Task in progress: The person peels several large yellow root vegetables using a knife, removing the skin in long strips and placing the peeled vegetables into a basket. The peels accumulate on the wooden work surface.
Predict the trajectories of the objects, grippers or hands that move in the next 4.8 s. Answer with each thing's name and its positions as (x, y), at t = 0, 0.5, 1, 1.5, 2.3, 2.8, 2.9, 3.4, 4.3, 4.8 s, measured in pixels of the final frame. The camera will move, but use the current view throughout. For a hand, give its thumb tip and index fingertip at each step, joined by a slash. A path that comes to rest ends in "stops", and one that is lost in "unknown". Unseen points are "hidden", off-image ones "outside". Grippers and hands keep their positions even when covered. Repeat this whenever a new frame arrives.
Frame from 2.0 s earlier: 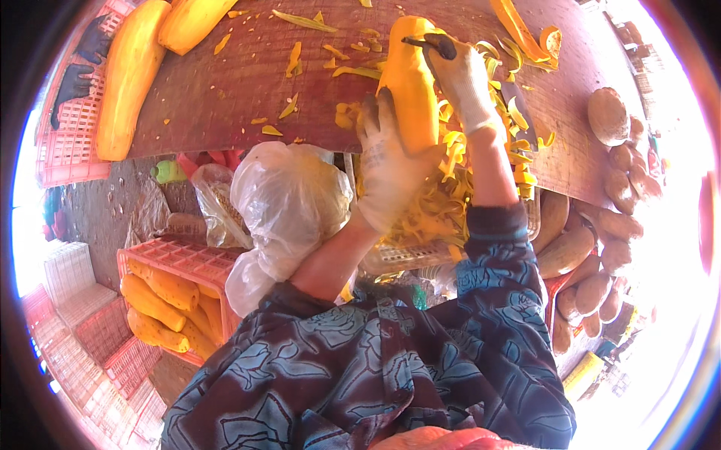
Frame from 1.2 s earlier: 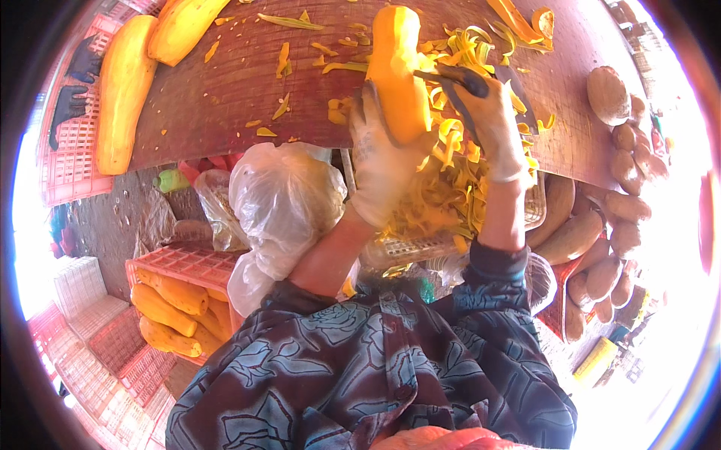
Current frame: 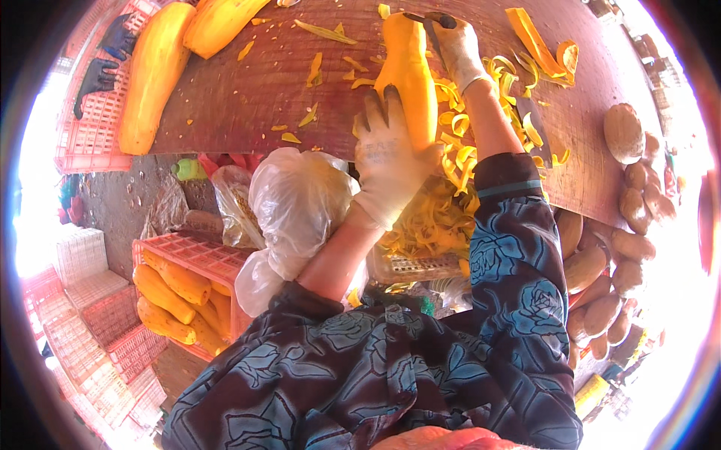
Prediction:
long yellow squash: (407, 82) (405, 83) (406, 83) (411, 82) (433, 92) (446, 94) (447, 93) (440, 94) (447, 98) (449, 99)
dark peeling knife: (424, 19) (427, 47) (428, 31) (429, 43) (464, 91) (486, 81) (480, 88) (465, 163) (498, 71) (482, 99)
left hand: (435, 149)/(388, 88) (440, 144)/(394, 88) (441, 144)/(394, 90) (441, 147)/(405, 91) (448, 152)/(442, 105) (446, 158)/(448, 106) (444, 158)/(447, 106) (419, 141)/(418, 80) (425, 143)/(424, 75) (429, 139)/(428, 73)
right hand: (420, 20)/(425, 17) (430, 48)/(429, 47) (430, 33)/(430, 30) (428, 44)/(429, 41) (474, 101)/(468, 91) (493, 88)/(487, 83) (487, 95)/(481, 90) (475, 176)/(468, 160) (502, 72)/(501, 73) (483, 106)/(481, 104)

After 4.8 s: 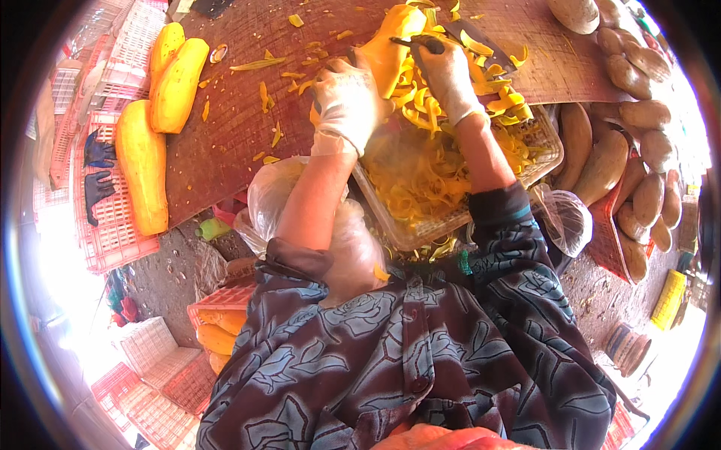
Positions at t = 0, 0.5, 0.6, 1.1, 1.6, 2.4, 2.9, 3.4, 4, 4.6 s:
long yellow squash: (381, 60) (380, 59) (379, 58) (380, 56) (379, 58) (383, 60) (360, 68) (360, 70) (361, 71) (369, 75)
dark peeling knife: (410, 44) (419, 18) (414, 16) (399, 57) (444, 29) (436, 38) (443, 101) (497, 98) (496, 80) (462, 79)
left hand: (385, 103)/(350, 49) (389, 101)/(349, 51) (390, 101)/(351, 51) (385, 102)/(352, 52) (379, 104)/(350, 53) (367, 101)/(349, 47) (362, 73)/(377, 43) (367, 71)/(383, 40) (372, 71)/(384, 37) (384, 75)/(405, 49)
right hand: (413, 49)/(413, 49) (422, 33)/(422, 26) (418, 27)/(418, 21) (404, 68)/(403, 63) (446, 30)/(442, 29) (442, 47)/(436, 45) (447, 109)/(442, 91) (497, 97)/(487, 81) (504, 83)/(489, 74) (475, 80)/(464, 68)

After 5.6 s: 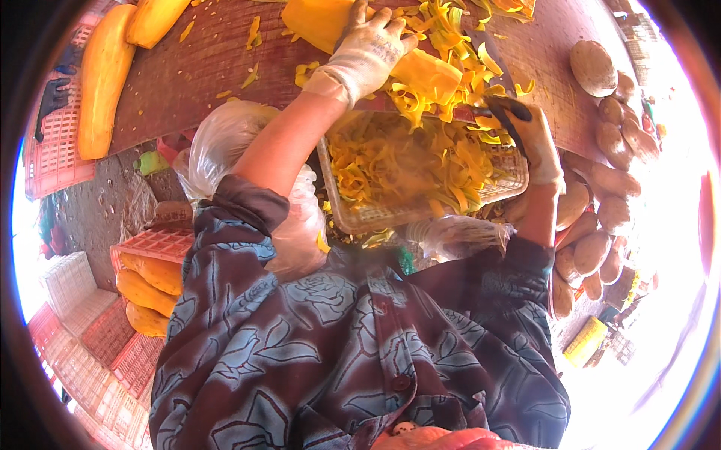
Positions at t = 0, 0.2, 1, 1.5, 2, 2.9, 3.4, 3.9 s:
long yellow squash: (371, 46) (373, 44) (375, 43) (374, 42) (384, 46) (370, 40) (381, 39) (386, 39)
dark peeling knife: (490, 106) (485, 95) (474, 120) (450, 82) (439, 70) (448, 77) (495, 108) (473, 88)
left hand: (385, 47)/(415, 34) (392, 46)/(415, 31) (397, 38)/(415, 27) (398, 47)/(414, 36) (400, 55)/(408, 45) (388, 37)/(399, 18) (391, 35)/(398, 23) (396, 35)/(401, 27)
right hand: (494, 101)/(486, 94) (494, 98)/(489, 87) (482, 130)/(479, 113) (464, 93)/(457, 78) (458, 77)/(452, 62) (464, 90)/(459, 73) (498, 109)/(490, 97) (472, 102)/(468, 82)

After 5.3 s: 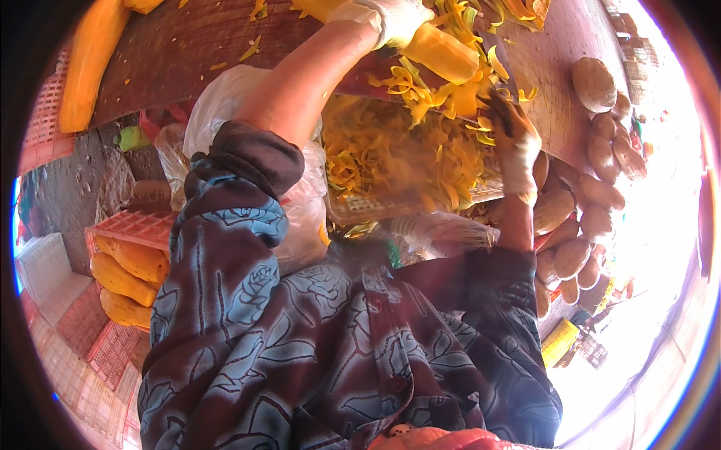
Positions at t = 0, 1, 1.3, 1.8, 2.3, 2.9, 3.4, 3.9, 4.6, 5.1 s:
long yellow squash: (397, 27) (386, 24) (381, 24) (379, 13) (369, 13) (353, 11) (355, 3) (368, 15) (364, 13) (361, 11)
dark peeling knife: (495, 101) (488, 96) (522, 137) (476, 78) (431, 100) (440, 110) (422, 67) (424, 75) (419, 55) (416, 58)
left hand: (408, 28)/(414, 20) (401, 36)/(412, 17) (384, 43)/(412, 15) (398, 32)/outside (373, 34)/(409, 10) (418, 13)/(390, 9) (413, 17)/(396, 10) (418, 17)/(395, 11) stops
right hand: (493, 107)/(490, 93) (489, 109)/(490, 92) (518, 152)/(524, 136) (471, 87)/(470, 78) (428, 116)/(425, 102) (441, 128)/(439, 108) (428, 74)/(432, 61) (429, 89)/(433, 72) (431, 70)/(434, 55) (429, 73)/(432, 61)

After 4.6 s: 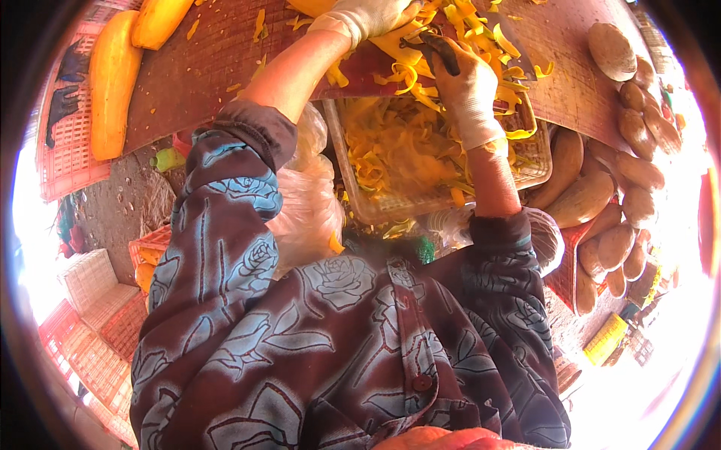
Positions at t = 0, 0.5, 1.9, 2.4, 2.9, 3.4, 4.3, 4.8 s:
long yellow squash: (360, 16) (357, 14) (349, 9) (352, 11) (336, 14) (343, 12) (369, 15) (382, 13)
dark peeling knife: (419, 46) (416, 50) (408, 74) (424, 38) (408, 22) (419, 27) (456, 59) (445, 30)
left hand: (414, 8)/(392, 8) (417, 7)/(392, 6) (403, 6)/(388, 3) (409, 4)/(390, 0) outside outside outside outside
right hand: (434, 59)/(434, 44) (432, 63)/(434, 50) (417, 93)/(418, 76) (436, 48)/(434, 35) (426, 30)/(422, 20) (440, 29)/(437, 18) (447, 49)/(447, 47) (458, 43)/(450, 38)

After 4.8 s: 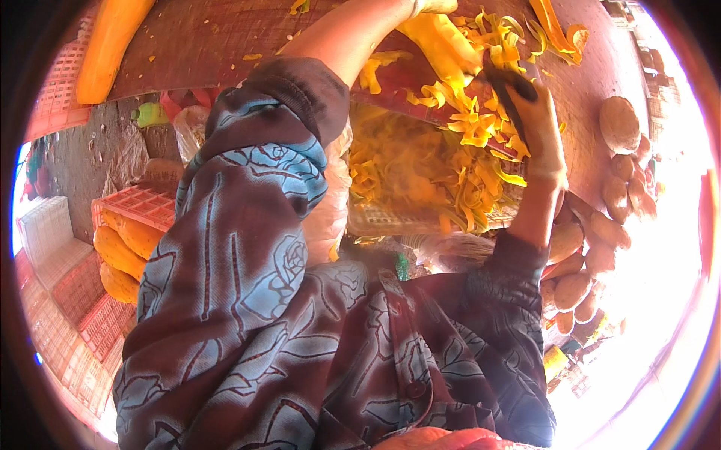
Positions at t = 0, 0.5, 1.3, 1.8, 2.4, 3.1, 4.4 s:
long yellow squash: (428, 27) (421, 21) (432, 26) (433, 24) (437, 22) (445, 24) (444, 22)
dark peeling knife: (489, 70) (455, 35) (492, 89) (500, 107) (465, 42) (502, 100) (490, 102)
right hand: (497, 87)/(489, 77) (481, 51)/(472, 37) (496, 96)/(491, 86) (502, 108)/(498, 96) (481, 56)/(477, 45) (500, 102)/(501, 87) (489, 113)/(491, 94)

